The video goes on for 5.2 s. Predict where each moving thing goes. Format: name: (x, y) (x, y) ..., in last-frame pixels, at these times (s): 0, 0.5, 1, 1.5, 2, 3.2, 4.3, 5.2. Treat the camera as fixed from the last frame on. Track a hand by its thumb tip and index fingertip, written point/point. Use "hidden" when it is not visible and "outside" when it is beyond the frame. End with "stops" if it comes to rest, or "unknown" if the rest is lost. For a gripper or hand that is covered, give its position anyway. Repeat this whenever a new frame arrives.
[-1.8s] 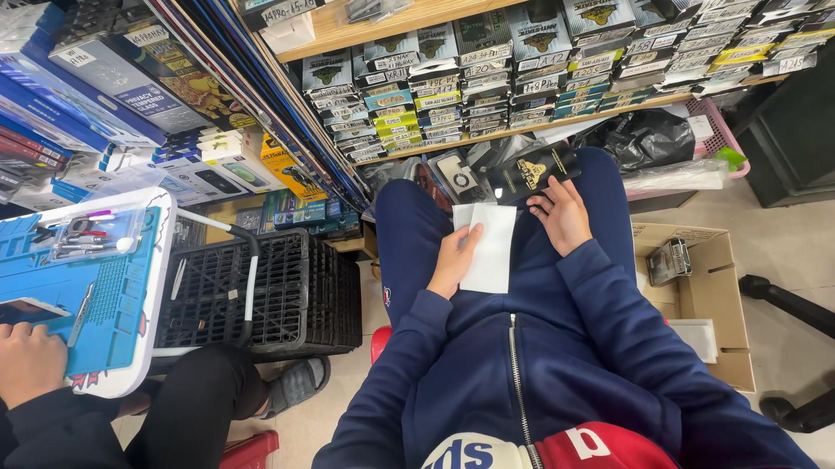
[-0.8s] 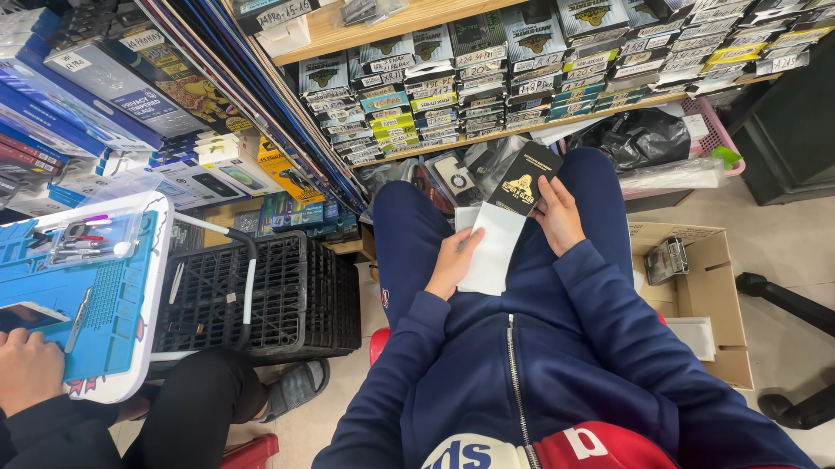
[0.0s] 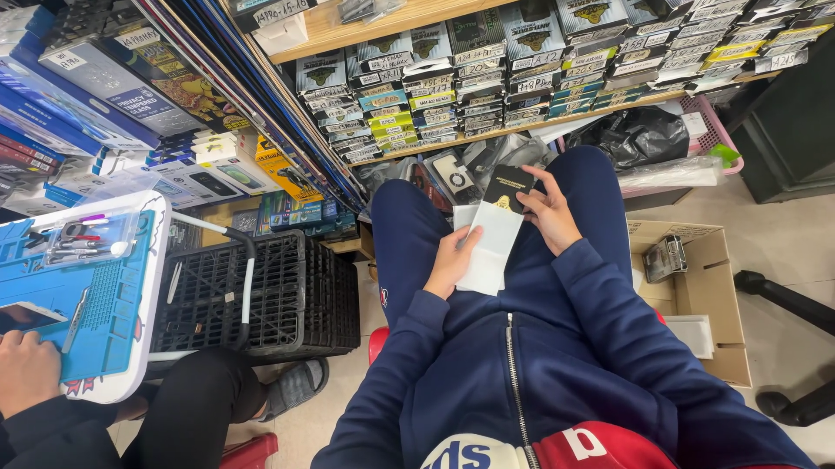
white protector sleeve: (491, 248) (485, 245) (520, 212) (715, 255) (664, 334) (684, 339) stops
left hand: (488, 227)/(488, 227) (483, 224)/(484, 224) (467, 222)/(479, 225) (470, 228)/(489, 228) (475, 225)/(491, 225) (476, 232)/(478, 210) (487, 229)/(488, 229) (490, 232)/(490, 237)
right hand: (513, 195)/(521, 165) (510, 201)/(501, 198) (537, 186)/(541, 170) (755, 258)/(756, 266) (684, 349)/(685, 346) (518, 191)/(514, 187) (505, 198)/(501, 209) (517, 187)/(521, 208)

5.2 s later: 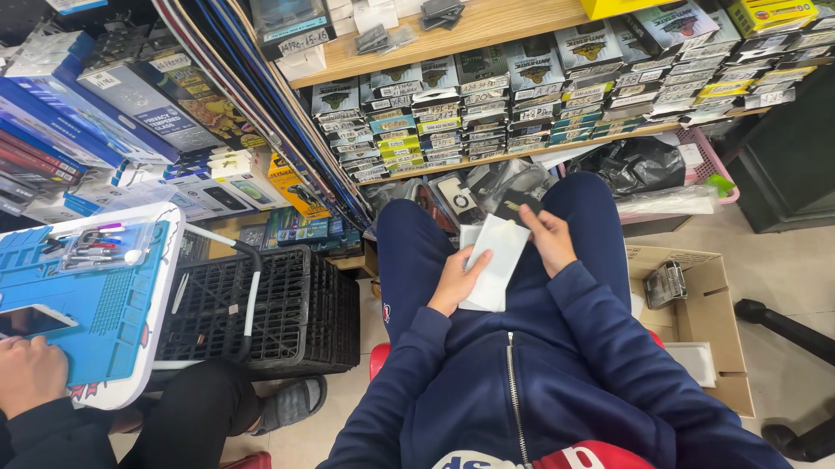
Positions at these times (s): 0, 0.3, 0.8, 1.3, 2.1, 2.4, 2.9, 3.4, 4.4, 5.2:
black screen protector with gold logo: (514, 215) (514, 208) (540, 198) (506, 219) (502, 223) (500, 219) (500, 218) (499, 223) (499, 220) (484, 212)
white protector sleeve: (493, 261) (490, 260) (484, 257) (485, 263) (482, 263) stops
left hand: (495, 251)/(495, 256) (493, 247)/(492, 259) (484, 243)/(485, 246) (486, 242)/(486, 245) (483, 243)/(486, 246) (476, 242)/(481, 246) (477, 244)/(481, 246) (480, 243)/(483, 244) (480, 242)/(481, 242) (468, 235)/(467, 234)
right hand: (522, 208)/(525, 229) (511, 213)/(513, 228) (554, 188)/(546, 204) (514, 211)/(528, 196) (515, 210)/(522, 184) (473, 262)/(462, 238) (481, 246)/(472, 226) (496, 227)/(496, 197) (519, 211)/(532, 185) (491, 234)/(481, 217)

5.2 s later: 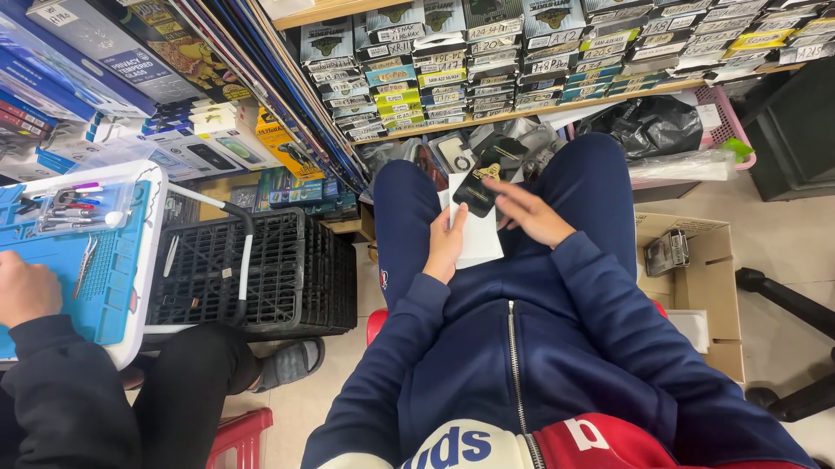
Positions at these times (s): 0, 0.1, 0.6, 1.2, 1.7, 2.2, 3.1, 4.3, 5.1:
black screen protector with gold logo: (488, 175) (487, 174) (496, 179) (502, 183) (504, 187) (504, 185) (490, 179) (505, 184) (510, 185)
left hand: (471, 199)/(469, 198) (470, 202)/(469, 200) (476, 201)/(476, 200) (483, 207)/(483, 204) (485, 208)/(484, 207) (484, 208)/(482, 204) (474, 201)/(467, 198) (482, 209)/(483, 206) (481, 210)/(485, 209)
right hand: (495, 198)/(485, 179) (486, 215)/(472, 204) (527, 173)/(523, 155) (487, 207)/(474, 194) (489, 205)/(480, 178) (526, 174)/(537, 146) (518, 178)/(529, 149) (479, 225)/(465, 205) (482, 219)/(469, 204)

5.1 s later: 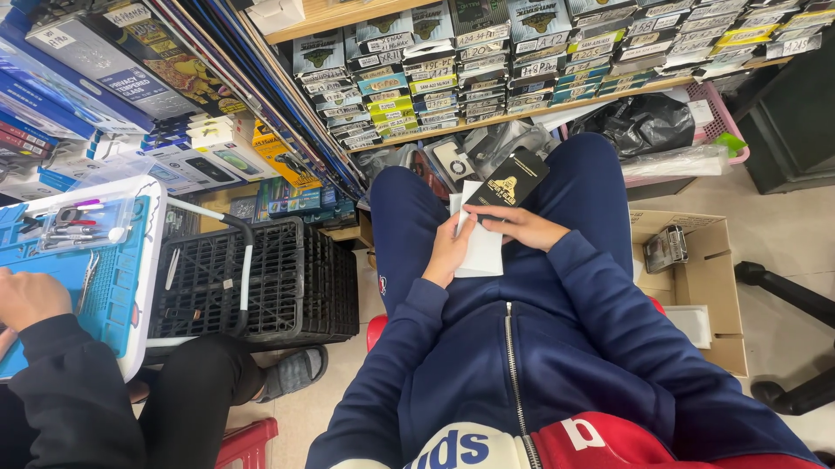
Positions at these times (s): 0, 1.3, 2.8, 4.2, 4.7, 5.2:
black screen protector with gold logo: (505, 188) (527, 173) (502, 182) hidden hidden hidden
white protector sleeve: (483, 234) (483, 234) (486, 233) (722, 194) (663, 324) (668, 324)
right hand: (479, 222)/(466, 208) (540, 165)/(534, 162) (511, 183)/(517, 157) (780, 195)/(779, 195) (682, 328)/(685, 327) (694, 294)/(702, 284)

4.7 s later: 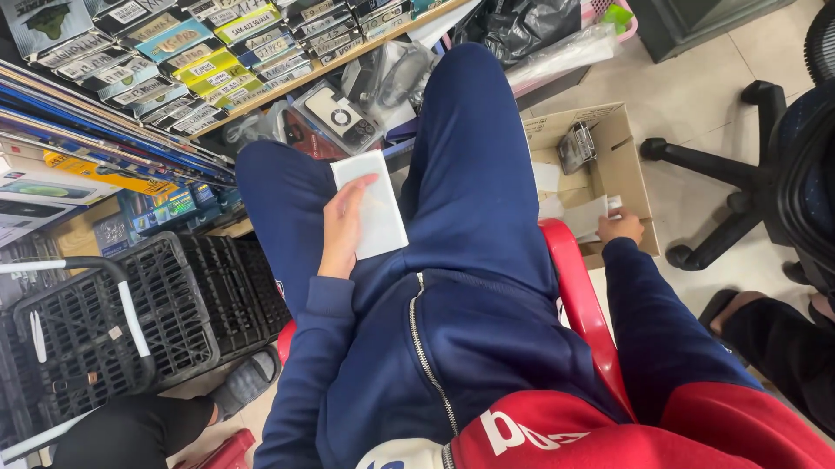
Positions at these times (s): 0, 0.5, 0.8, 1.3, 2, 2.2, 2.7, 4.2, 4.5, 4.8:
stack of white sleeves: (369, 205) (373, 201) (371, 198) (379, 194) (383, 195) (382, 197) (377, 196) (377, 202) (378, 197) (374, 191)
white protector sleeve: (586, 219) (589, 223) (591, 226) (597, 235) stops
black screen protector with gold logo: hidden hidden hidden hidden hidden hidden (388, 125) (383, 135) (383, 129) (367, 130)
left hand: (362, 184)/(376, 174) (366, 180)/(376, 167) (360, 185)/(362, 161) (381, 182)/(361, 155) (375, 176)/(381, 175) (380, 177)/(384, 179) (372, 177)/(380, 182) (365, 171)/(374, 169) (364, 169)/(371, 168) (360, 169)/(366, 168)
right hand: (602, 218)/(605, 216) (606, 185)/(612, 173) (481, 76)/(472, 69) (389, 144)/(388, 122) (393, 135)/(394, 148) (381, 149)/(382, 152) (384, 126)/(386, 134) (388, 126)/(393, 138) (391, 128)/(419, 86) (362, 171)/(346, 142)

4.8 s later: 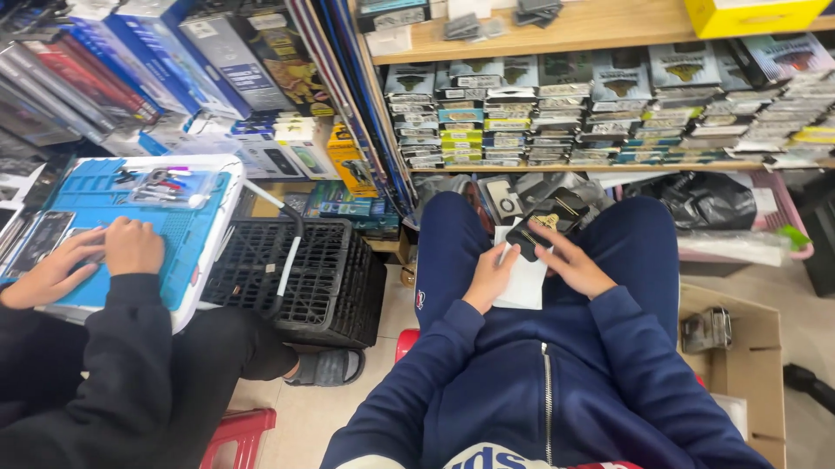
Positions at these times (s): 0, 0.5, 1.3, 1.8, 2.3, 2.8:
right hand: (532, 248)/(528, 223) (568, 221)/(588, 196) (561, 225)/(571, 199) (566, 221)/(587, 191) (538, 239)/(533, 220) (524, 263)/(513, 240)

